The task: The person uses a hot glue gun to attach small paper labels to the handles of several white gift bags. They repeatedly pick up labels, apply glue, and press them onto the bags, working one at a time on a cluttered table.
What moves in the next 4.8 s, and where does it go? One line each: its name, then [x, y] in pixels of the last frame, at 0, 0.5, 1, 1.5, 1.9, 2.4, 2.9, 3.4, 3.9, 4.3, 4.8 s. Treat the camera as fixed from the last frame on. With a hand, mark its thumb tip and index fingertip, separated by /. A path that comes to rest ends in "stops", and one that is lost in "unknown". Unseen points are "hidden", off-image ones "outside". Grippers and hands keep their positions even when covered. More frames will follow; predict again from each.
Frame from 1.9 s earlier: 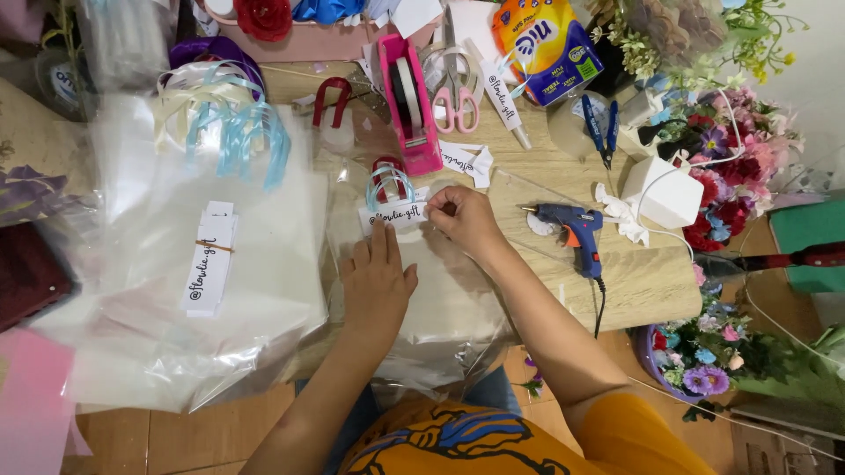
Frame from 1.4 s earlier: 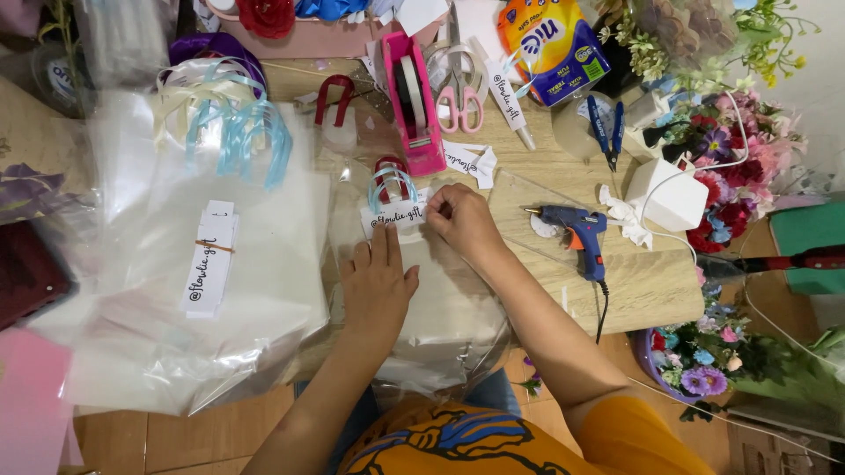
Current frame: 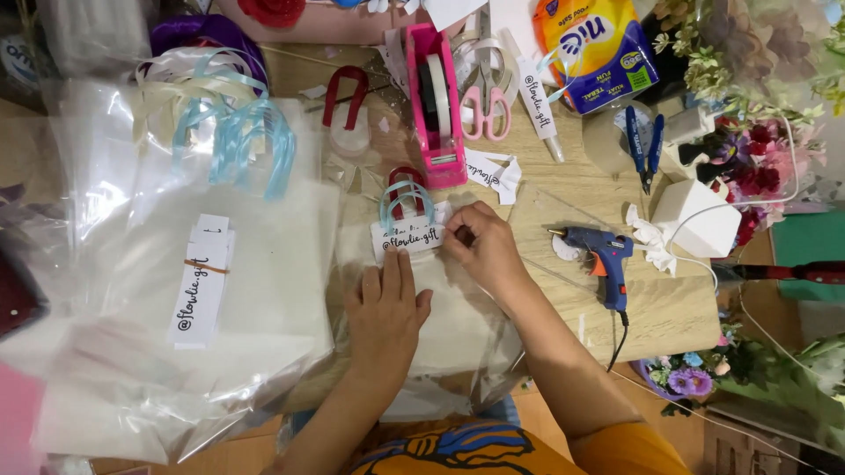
white @flowlie.gift paper label: [409, 239] [410, 238] [409, 241] [413, 241] [413, 241] [427, 275] hidden hidden hidden hidden hidden
clear gift bag with blue handles: [433, 317] [433, 317] [433, 317] [433, 317] [433, 317] [422, 358] outside [468, 432] [437, 346] [437, 360] [437, 360]
left hand: [428, 286]/[402, 253] [428, 286]/[406, 257] [430, 287]/[409, 253] [390, 278]/[371, 244] [361, 263]/[361, 246] [408, 318]/[399, 301] outside [386, 388]/[362, 347] [426, 364]/[397, 319] [419, 301]/[401, 268] [429, 296]/[395, 248]
right hand: [447, 234]/[451, 231] [448, 235]/[454, 223] [453, 254]/[430, 240] [472, 280]/[455, 251] [467, 342]/[455, 316] [434, 404]/[452, 338] outside [549, 360]/[554, 303] [470, 263]/[486, 214] [434, 274]/[424, 241] [434, 274]/[429, 235]

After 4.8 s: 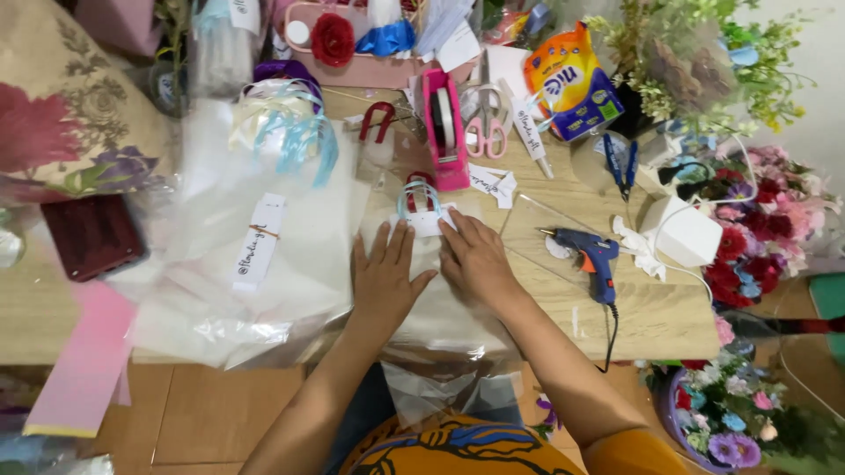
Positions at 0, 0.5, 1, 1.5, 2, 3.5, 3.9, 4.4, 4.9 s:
rubber-banded bundle of paper labels: [259, 241] [266, 236] [313, 230] [415, 277] [415, 273] [313, 237] [314, 246] stops
white Karya Kraft paper label: hidden hidden hidden hidden hidden [459, 289] [470, 277] [481, 342] [440, 326]
left hand: [437, 270]/[411, 229] [286, 259]/[238, 243] [318, 260]/[322, 233] [447, 305]/[442, 270] [448, 304]/[451, 269] [311, 249]/[317, 252] [444, 302]/[450, 305] [474, 329]/[481, 323] [435, 313]/[433, 310]
right hand: [443, 257]/[440, 224] [472, 264]/[470, 229] [471, 273]/[465, 252] [466, 297]/[475, 253] [462, 294]/[457, 279] [483, 296]/[481, 291] [486, 290]/[487, 281] [505, 328]/[497, 324] [599, 275]/[614, 263]

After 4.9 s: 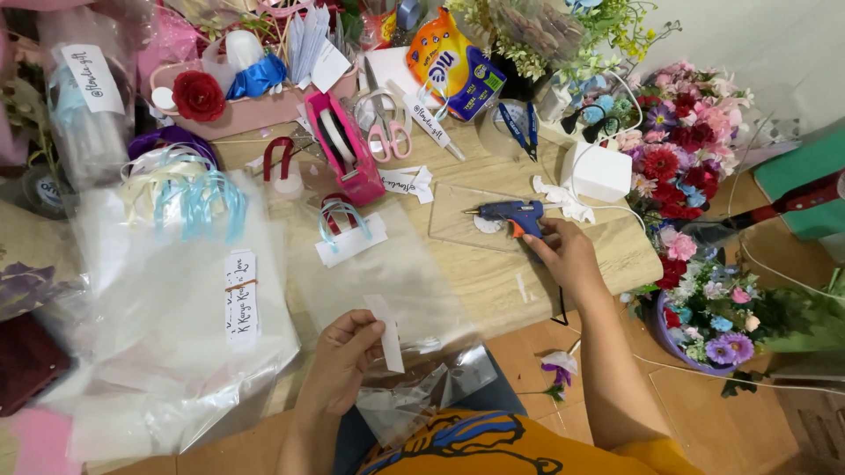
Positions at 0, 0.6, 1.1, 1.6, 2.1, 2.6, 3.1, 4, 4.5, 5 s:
white Karya Kraft paper label: [388, 335] [394, 337] [383, 322] [376, 284] [373, 284] [370, 288] [352, 287] [344, 286] [323, 311] [362, 310]
blue hot glue gun: [518, 216] [519, 215] [542, 205] [488, 247] [435, 288] [434, 289] [445, 294] [447, 296] [525, 217] [509, 224]
left hand: [380, 324]/[377, 322] [381, 325]/[377, 324] [371, 318]/[363, 326] [362, 292]/[358, 271] [365, 293]/[354, 270] [360, 296]/[351, 269] [342, 293]/[334, 269] [340, 298]/[341, 280] [321, 321]/[317, 315] [350, 313]/[357, 311]
right hand: [527, 237]/[540, 221] [532, 228]/[537, 227] [548, 225]/[557, 219] [495, 277]/[477, 272] [434, 313]/[424, 311] [432, 316]/[427, 313] [444, 319]/[440, 317] [452, 319]/[456, 321] [528, 237]/[538, 239] [517, 236]/[530, 233]

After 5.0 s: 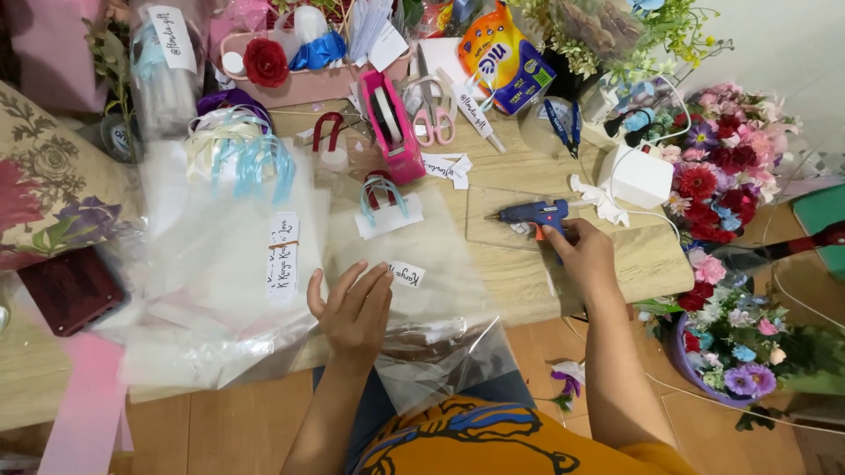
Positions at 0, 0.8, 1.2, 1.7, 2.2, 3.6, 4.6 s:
white Karya Kraft paper label: [396, 273] [420, 279] [429, 283] [432, 280] [431, 280] [386, 222] [386, 223]
left hand: [385, 275]/[392, 273] [416, 298]/[419, 305] [414, 304]/[422, 307] [419, 310]/[424, 307] [417, 309]/[419, 309] [413, 262]/[384, 237] [414, 261]/[378, 230]
right hand: [547, 228]/[560, 227] [441, 252]/[439, 246] [439, 258]/[437, 250] [443, 266]/[444, 260] [447, 260]/[444, 250] [419, 213]/[416, 210] [418, 212]/[421, 212]

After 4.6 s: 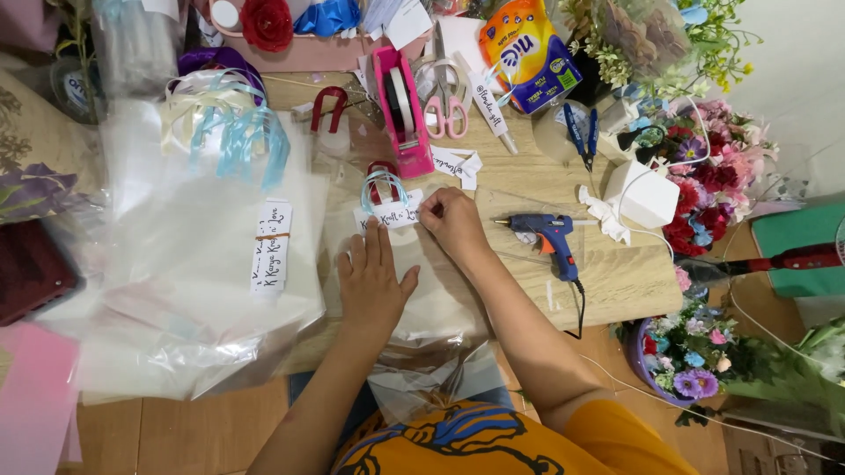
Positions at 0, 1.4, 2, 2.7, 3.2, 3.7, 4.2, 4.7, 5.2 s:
rubber-banded bundle of paper labels: [271, 248] [271, 248] [271, 248] [271, 248] [283, 240] [276, 236] [235, 251] [207, 265] [180, 278]
clear gift bag with blue handles: [234, 255] [234, 255] [234, 255] [234, 255] [234, 255] [234, 255] [234, 255] [249, 261] [269, 262]
left hand: [417, 265]/[381, 228] [420, 266]/[383, 229] [410, 340]/[401, 326] [345, 357]/[341, 349] [303, 288]/[283, 270] [277, 271]/[260, 251] [240, 289]/[221, 271] [219, 305]/[199, 287] [196, 312]/[170, 296]
right hand: [424, 211]/[427, 211] [447, 241]/[418, 217] [430, 259]/[426, 231] [467, 283]/[459, 272] [396, 311]/[385, 303] [324, 323]/[304, 318] [310, 330]/[298, 327] [315, 325]/[306, 318] [340, 262]/[325, 257]

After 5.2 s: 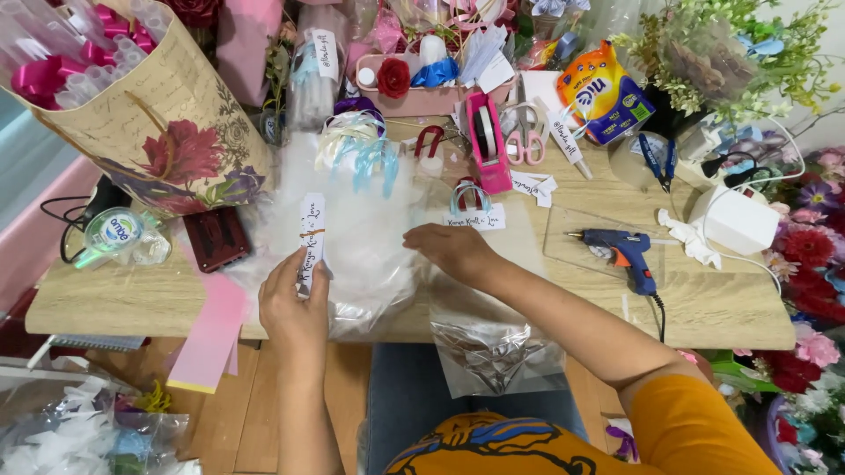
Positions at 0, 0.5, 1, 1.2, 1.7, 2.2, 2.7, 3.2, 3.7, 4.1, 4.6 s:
rubber-banded bundle of paper labels: [310, 241] [326, 249] [332, 249] [332, 249] [326, 249] [425, 260] [489, 286] [488, 284] [399, 249] [384, 255] [384, 255]
clear gift bag with blue handles: [367, 248] [453, 266] [483, 281] stops
white Karya Kraft paper label: hidden hidden hidden hidden hidden hidden hidden [504, 283] [540, 254] [500, 280] [482, 282]
left hand: [317, 265]/[303, 251] [332, 269]/[316, 254] [465, 323]/[457, 288] [470, 336]/[457, 295] [329, 257]/[307, 262] [423, 279]/[413, 248] [482, 306]/[478, 278] [475, 302]/[479, 274] [396, 270]/[387, 242] [503, 291]/[506, 289] [483, 290]/[487, 302]
right hand: [420, 250]/[409, 244] [493, 257]/[491, 252] [546, 307]/[539, 303] [561, 302]/[548, 305] [553, 304]/[532, 303] [536, 293]/[533, 275] [508, 291]/[519, 278] [522, 285]/[525, 277] [577, 263]/[580, 257] [524, 301]/[527, 296] [649, 271]/[665, 252]

